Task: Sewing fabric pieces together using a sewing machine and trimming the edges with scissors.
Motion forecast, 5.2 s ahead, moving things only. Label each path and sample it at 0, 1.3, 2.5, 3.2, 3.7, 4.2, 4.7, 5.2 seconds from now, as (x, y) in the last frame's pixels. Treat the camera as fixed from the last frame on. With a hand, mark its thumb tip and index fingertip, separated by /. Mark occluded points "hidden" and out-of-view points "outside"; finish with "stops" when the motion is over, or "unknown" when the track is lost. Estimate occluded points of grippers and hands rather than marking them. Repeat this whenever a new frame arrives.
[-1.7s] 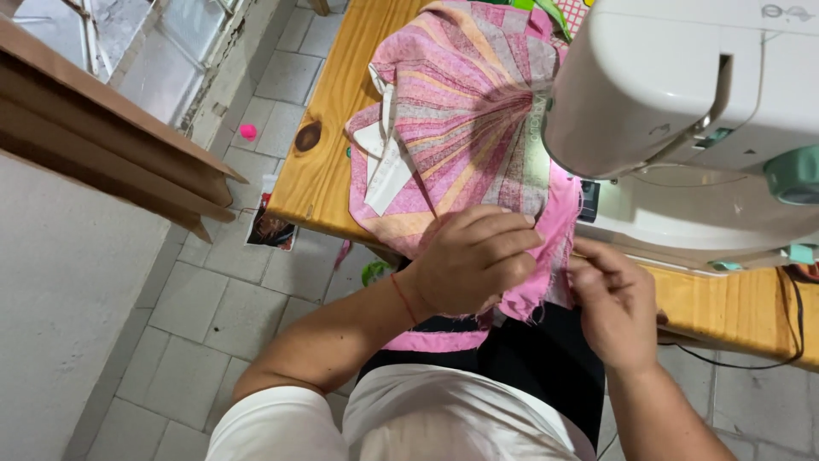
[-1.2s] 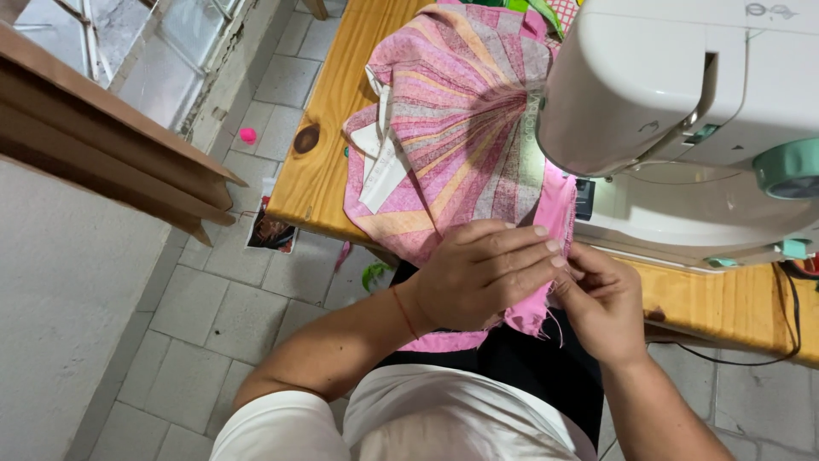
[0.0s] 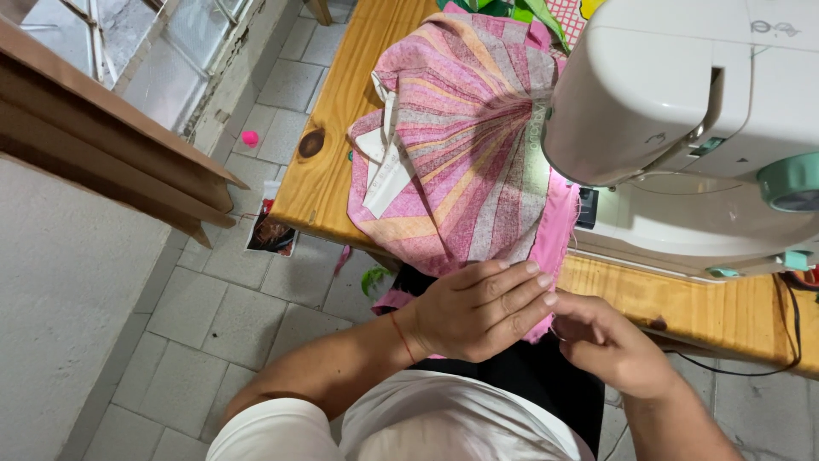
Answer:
pink striped fabric piece: (454, 141) (456, 114) (456, 111) (455, 111) (459, 139) (461, 151) stops
long pink fabric strip: (543, 288) (526, 278) (518, 276) (518, 276) (525, 313) (511, 302) (503, 307) (508, 314)
left hand: (528, 323)/(554, 299) (523, 229)/(567, 199) (507, 214)/(558, 192) (513, 214)/(557, 186) (530, 286)/(540, 281) (509, 297)/(539, 278) (500, 300)/(534, 280) (491, 316)/(532, 288)
right hand: (561, 348)/(537, 298) (551, 263)/(550, 231) (557, 241)/(550, 224) (543, 251)/(551, 219) (552, 272)/(556, 275) (546, 283)/(556, 276) stops

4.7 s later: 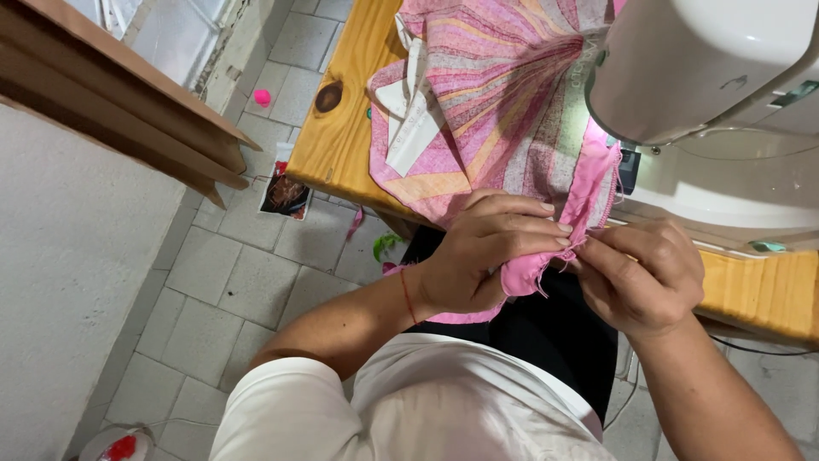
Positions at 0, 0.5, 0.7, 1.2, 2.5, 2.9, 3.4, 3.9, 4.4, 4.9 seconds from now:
pink striped fabric piece: (490, 102) (489, 98) (489, 99) (490, 93) (493, 87) (493, 87) (492, 88) (488, 77) (488, 70) (487, 66)
long pink fabric strip: (527, 271) (533, 279) (542, 279) (575, 246) (574, 277) (571, 279) (576, 276) (552, 259) (547, 254) (543, 252)
left hand: (527, 263)/(563, 245) (516, 279)/(560, 253) (535, 264)/(563, 246) (579, 267)/(580, 261) (559, 262)/(568, 253) (556, 259)/(564, 258) (562, 260)/(568, 261) (548, 191)/(599, 153) (548, 181)/(598, 160) (558, 176)/(606, 165)
right hand: (573, 254)/(582, 246) (572, 252)/(581, 246) (573, 254)/(580, 245) (589, 247)/(579, 248) (583, 270)/(573, 269) (582, 277)/(574, 273) (586, 233)/(577, 223) (576, 224)/(561, 224) (566, 219)/(560, 220) (570, 221)/(559, 218)

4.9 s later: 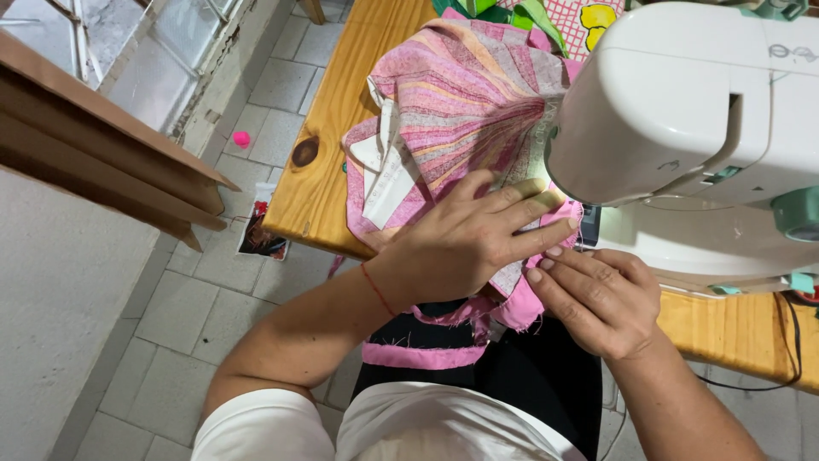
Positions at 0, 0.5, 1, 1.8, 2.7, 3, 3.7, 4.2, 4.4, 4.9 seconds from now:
long pink fabric strip: (518, 307) (518, 304) (517, 303) (520, 301) (524, 297) (530, 298) stops
left hand: (527, 234)/(570, 223) (523, 224)/(572, 216) (520, 226)/(572, 212) (512, 224)/(572, 209) (514, 219)/(548, 203) (537, 240)/(565, 221) (530, 221)/(572, 216) (524, 225)/(576, 208) (525, 225)/(564, 213) (548, 259)/(550, 254)
right hand: (541, 276)/(531, 273) (545, 272)/(533, 268) (545, 272)/(533, 264) (552, 255)/(539, 254) (557, 248)/(544, 246) (554, 276)/(545, 256) (564, 254)/(549, 252) (563, 247)/(552, 245) (566, 247)/(552, 245) (551, 277)/(551, 273)

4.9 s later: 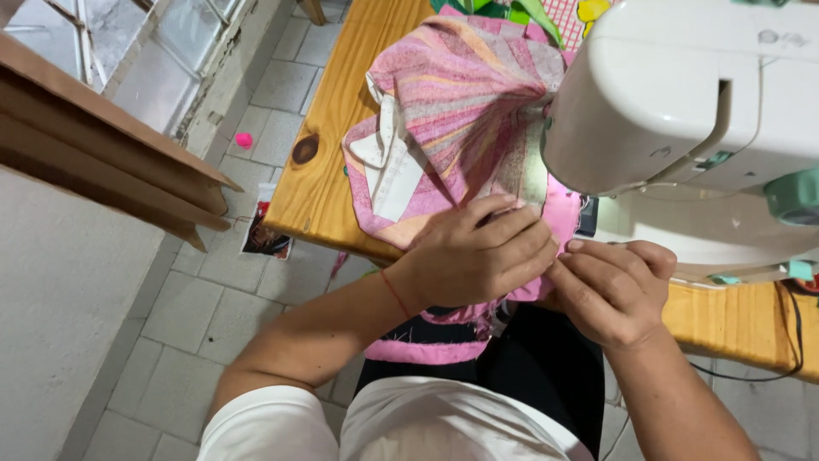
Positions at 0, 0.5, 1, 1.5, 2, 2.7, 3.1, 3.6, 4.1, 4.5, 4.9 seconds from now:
pink striped fabric piece: (454, 128) (457, 138) (459, 139) (457, 151) (453, 159) stops
long pink fabric strip: (530, 287) (536, 293) (540, 292) (546, 290) (487, 302) (523, 290) (519, 289) (515, 288) (548, 284) (538, 296) (522, 305)
red and black scissors: (809, 286) (809, 286) (809, 286) (809, 286) (809, 286) outside outside (798, 306) (759, 357) (723, 405) (677, 402)
left hand: (545, 251)/(548, 246) (544, 254)/(537, 258) (546, 254)/(552, 258) (530, 276)/(542, 286) (491, 289)/(491, 289) (528, 270)/(523, 290) (523, 272)/(521, 285) (515, 271)/(519, 281) (553, 272)/(541, 276) (542, 288)/(534, 298) (534, 290)/(527, 297)
right hand: (549, 269)/(549, 265) (564, 269)/(545, 284) (558, 289)/(549, 297) (581, 288)/(581, 274) (514, 329)/(512, 316) outside outside unknown

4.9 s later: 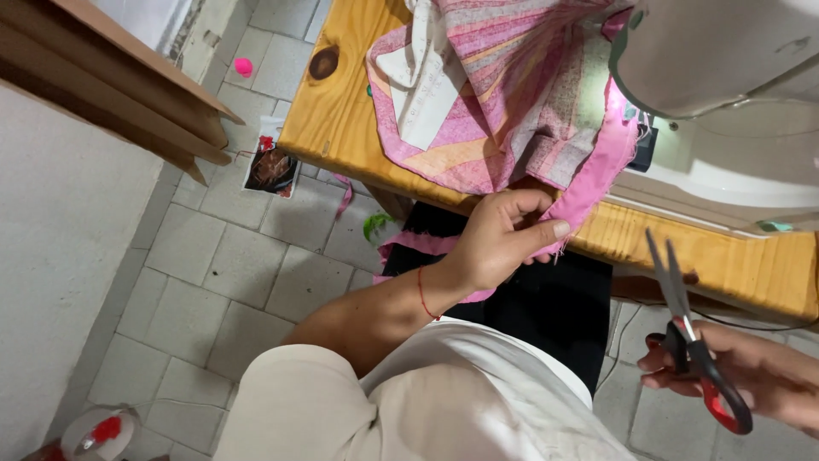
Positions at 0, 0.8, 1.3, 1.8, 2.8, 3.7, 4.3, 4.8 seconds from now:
long pink fabric strip: (554, 241) (550, 245) (547, 248) (549, 250) (551, 251) (548, 251) (544, 264) (452, 280)
red and black scissors: (688, 343) (701, 300) (693, 282) (663, 273) (658, 276) (644, 272) (638, 282) outside
left hand: (569, 226)/(559, 234) (564, 230)/(559, 241) (560, 231)/(547, 254) (559, 232)/(566, 237) (561, 232)/(566, 238) (563, 233)/(564, 245) (556, 251)/(562, 256) (417, 291)/(425, 269)
right hand: (678, 330)/(655, 356) (720, 308)/(692, 319) (770, 345)/(746, 329) (703, 327)/(714, 304) (681, 329)/(705, 306) (662, 321)/(696, 302) (663, 348)/(690, 329) outside

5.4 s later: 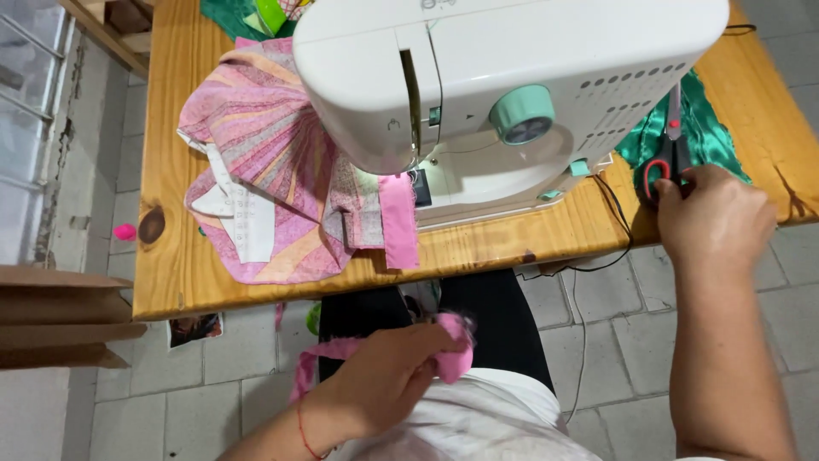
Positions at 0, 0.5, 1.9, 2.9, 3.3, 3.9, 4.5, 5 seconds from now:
pink striped fabric piece: (275, 166) (275, 166) (298, 173) stops
long pink fabric strip: (450, 352) (488, 315) hidden hidden hidden hidden hidden hidden
red and black scissors: (672, 147) (686, 156) hidden hidden hidden hidden hidden hidden
left hand: (425, 364)/(447, 360) (451, 307)/(448, 287) (421, 252)/(428, 234) (414, 234)/(425, 222) (420, 234)/(427, 223) (414, 234)/(428, 216) (417, 233)/(417, 237) (418, 248)/(419, 240)
right hand: (660, 188)/(682, 184) (528, 377)/(515, 365) (457, 254)/(450, 228) (435, 249)/(434, 243) (436, 257)/(436, 243) (442, 235)/(436, 245) (445, 235)/(440, 247) (451, 236)/(445, 252)

